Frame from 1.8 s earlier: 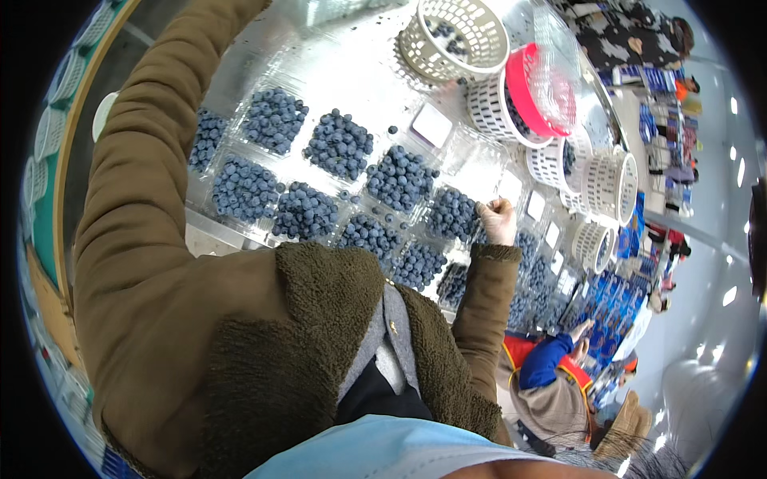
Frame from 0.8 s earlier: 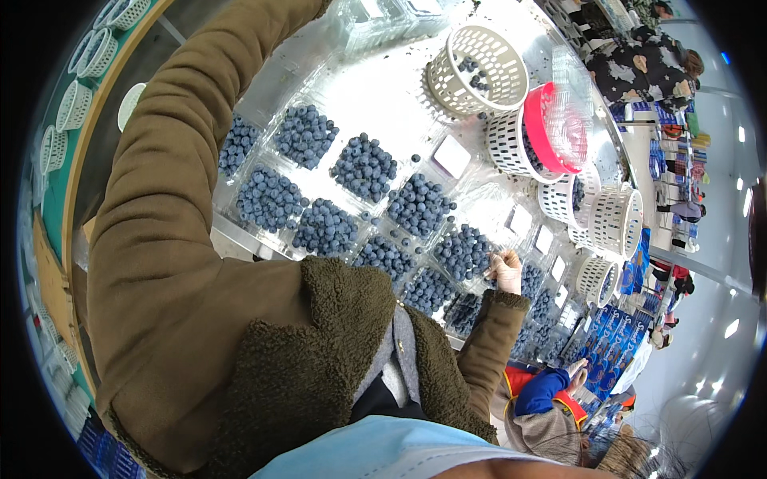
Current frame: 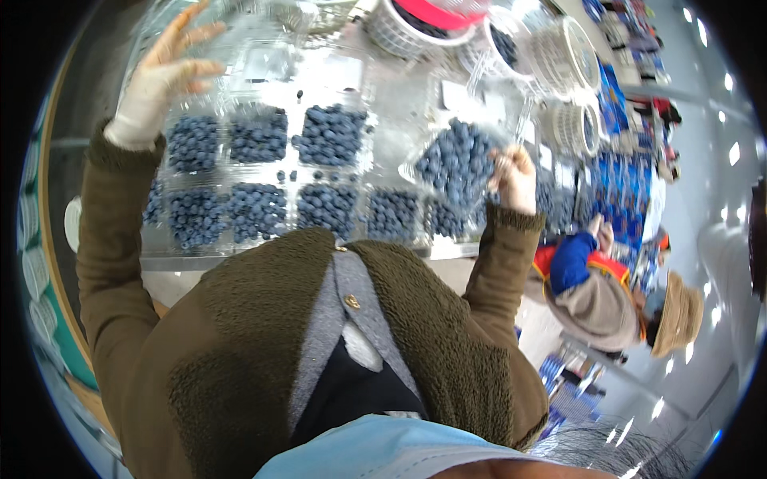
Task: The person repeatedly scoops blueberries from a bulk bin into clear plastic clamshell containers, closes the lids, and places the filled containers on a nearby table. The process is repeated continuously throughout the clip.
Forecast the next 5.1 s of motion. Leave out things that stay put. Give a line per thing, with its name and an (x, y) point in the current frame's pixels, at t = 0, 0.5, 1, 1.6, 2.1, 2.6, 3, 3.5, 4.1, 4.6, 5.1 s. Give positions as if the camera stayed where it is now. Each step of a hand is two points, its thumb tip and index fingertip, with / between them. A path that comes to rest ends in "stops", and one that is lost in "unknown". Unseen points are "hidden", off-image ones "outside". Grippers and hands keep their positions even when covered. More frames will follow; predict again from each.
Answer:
clear plastic clamshell container: (460, 160) (463, 110) (503, 112) (549, 122) (530, 29) hidden hidden hidden hidden hidden hidden
clear plastic clamshell with white pad: (246, 54) (427, 148) (452, 138) (451, 123) (437, 107) (343, 113) (335, 106) (356, 116) (361, 117) (385, 141) (390, 194)
clear plastic clamshell container: (391, 216) (391, 216) (391, 216) (391, 216) (391, 216) (391, 216) (391, 216) (391, 216) (386, 210) (465, 232) (482, 225)
left hand: (205, 51)/(211, 0) (401, 148)/(401, 88) (435, 134)/(437, 80) (426, 126)/(440, 69) (409, 118)/(418, 58) (326, 130)/(309, 62) (310, 126)/(309, 63) (327, 132)/(325, 73) (331, 135)/(332, 74) (363, 162)/(357, 105) (374, 210)/(365, 165)
right hand: (502, 159)/(502, 155) (506, 128)/(514, 119) (519, 131)/(539, 132) (534, 129)/(561, 125) (554, 17)/(555, 13) outside (426, 206)/(428, 192) (404, 207)/(429, 186) (408, 213)/(413, 201) (484, 226)/(486, 212) (499, 222)/(502, 208)

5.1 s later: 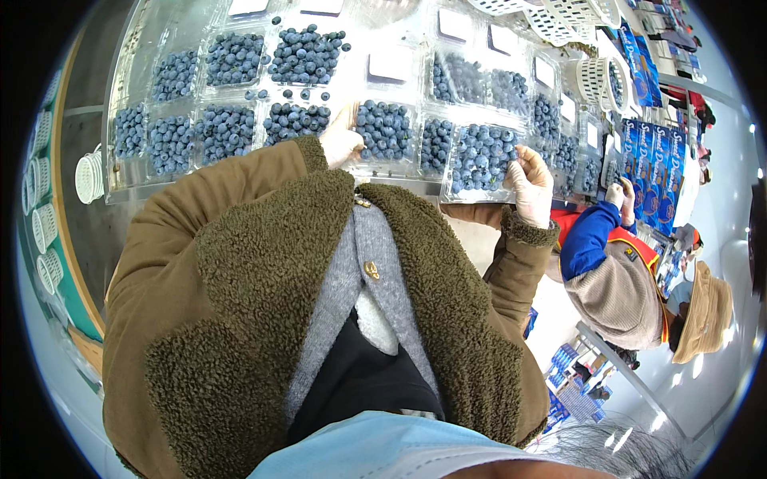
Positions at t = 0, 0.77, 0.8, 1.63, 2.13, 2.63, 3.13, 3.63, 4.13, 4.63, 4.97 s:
clear plastic clamshell container: (484, 158) (472, 153) (473, 152) (460, 128) (481, 78) (481, 10) (479, 42) (457, 87) (529, 117) (543, 87) outside
clear plastic clamshell with white pad: hidden hidden hidden outside outside (430, 66) (439, 61) (430, 39) (400, 55) (388, 71) (392, 70)
left hand: (360, 141)/(356, 97) (370, 103)/(353, 98) (367, 107)/(347, 97) unknown
right hand: (509, 162)/(513, 147) (499, 156)/(502, 140) (500, 156)/(503, 140) (488, 139)/(492, 123) (512, 94)/(516, 81) (509, 36)/(526, 27) (499, 38)/(532, 36) (475, 31)/(497, 30) (533, 50)/(532, 50) (536, 59)/(536, 58) outside

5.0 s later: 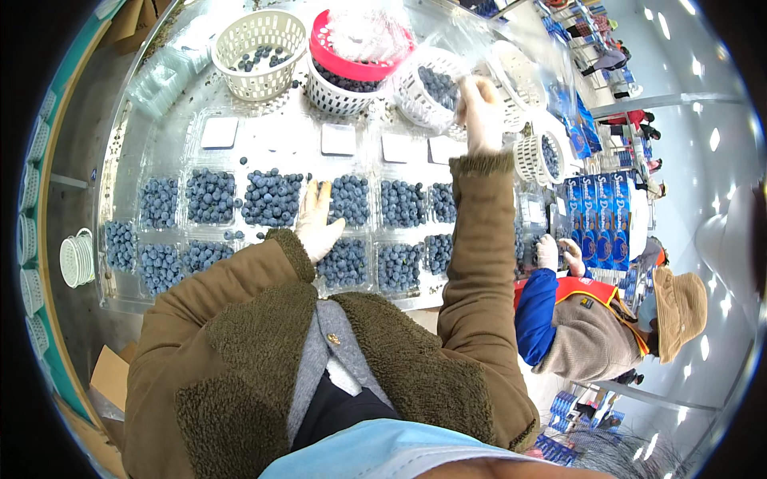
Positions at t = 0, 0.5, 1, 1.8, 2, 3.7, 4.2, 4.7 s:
clear plastic clamshell container: (497, 66) (385, 22) (367, 22) (367, 22) (367, 22) hidden hidden hidden
clear plastic clamshell container: (159, 201) (159, 201) (163, 199) (167, 195) (167, 193) (318, 236) (379, 231) (367, 232)
left hand: (340, 222)/(323, 181) (243, 194)/(240, 168) (185, 155)/(181, 139) (144, 171)/(143, 163) (134, 156)/(137, 164) (142, 69)/(141, 61) unknown
right hand: (465, 77)/(459, 84) (405, 1)/(417, 5) (368, 76)/(368, 66) (318, 192)/(315, 182) (284, 189)/(281, 180) (354, 246)/(368, 205) (406, 242)/(427, 213) (399, 242)/(420, 210)

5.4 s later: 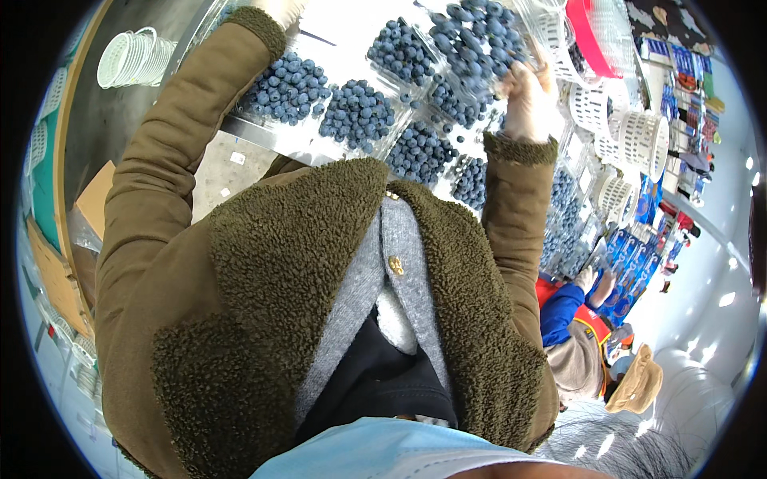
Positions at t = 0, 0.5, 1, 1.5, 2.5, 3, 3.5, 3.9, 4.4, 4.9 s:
clear plastic clamshell container: (477, 42) outside outside (615, 28) (606, 29) (616, 17) (618, 25) (617, 19) (608, 47) (608, 46)
clear plastic clamshell with white pad: (336, 26) (349, 10) stops
shallow red plastic basket: (593, 36) (593, 36) (593, 36) (593, 36) (587, 38) (593, 44) (600, 35) (592, 24) (581, 48) (583, 47)
stack of clear plastic clamshells: (615, 34) (615, 34) (615, 34) (609, 32) (602, 31) (609, 24) (612, 23) (610, 16) (602, 44) (604, 41)
left hand: outside (312, 0)/outside (306, 2)/(307, 3) (263, 2)/outside outside outside outside (203, 28)/(199, 9) (215, 14)/outside (219, 13)/outside
right hand: (517, 65)/(530, 45) outside outside (624, 12)/(623, 7) (622, 39)/(627, 38) (621, 40)/(624, 39) (639, 53)/(637, 46) (624, 44)/(622, 39) (616, 75)/(612, 74) (618, 73)/(614, 70)

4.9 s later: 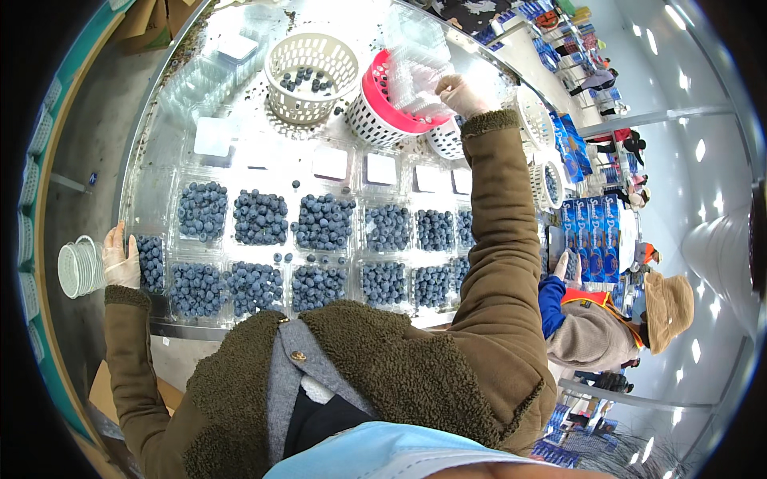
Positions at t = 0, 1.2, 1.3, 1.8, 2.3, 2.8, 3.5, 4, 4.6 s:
clear plastic clamshell container: (419, 74) (409, 61) (414, 67) (417, 62) (450, 67) (510, 73) (501, 44) (493, 49) (492, 47)
left hand: (129, 237)/(120, 220) (137, 272)/(125, 258) (136, 271)/(125, 257) (131, 268)/(119, 255) (128, 265)/(118, 253) (124, 261)/(117, 250) (123, 268)/(116, 256) stops
right hand: (442, 92)/(439, 91) (388, 78)/(391, 69) (420, 72)/(429, 66) (422, 65)/(428, 72) (507, 82)/(491, 80) (536, 108)/(525, 98) (530, 77)/(520, 71) (525, 79)/(513, 72) (525, 78)/(512, 70)

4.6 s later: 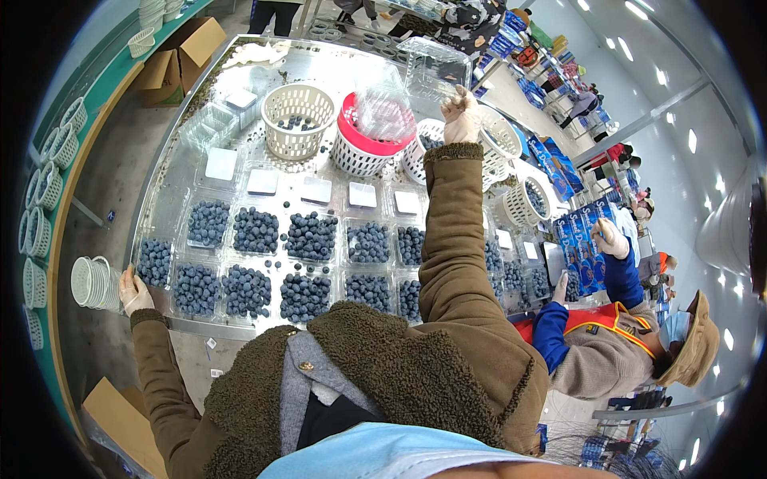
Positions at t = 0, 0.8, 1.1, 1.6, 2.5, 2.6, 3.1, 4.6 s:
clear plastic clamshell container: (436, 72) (437, 78) (435, 79) (431, 90) (428, 100) (428, 99) (427, 87) (478, 72)
right hand: (469, 90)/(458, 87) (468, 92)/(458, 88) (470, 94)/(458, 89) (465, 102)/(453, 99) (463, 112)/(449, 108) (463, 113)/(451, 108) (461, 115)/(451, 109) (500, 89)/(493, 84)

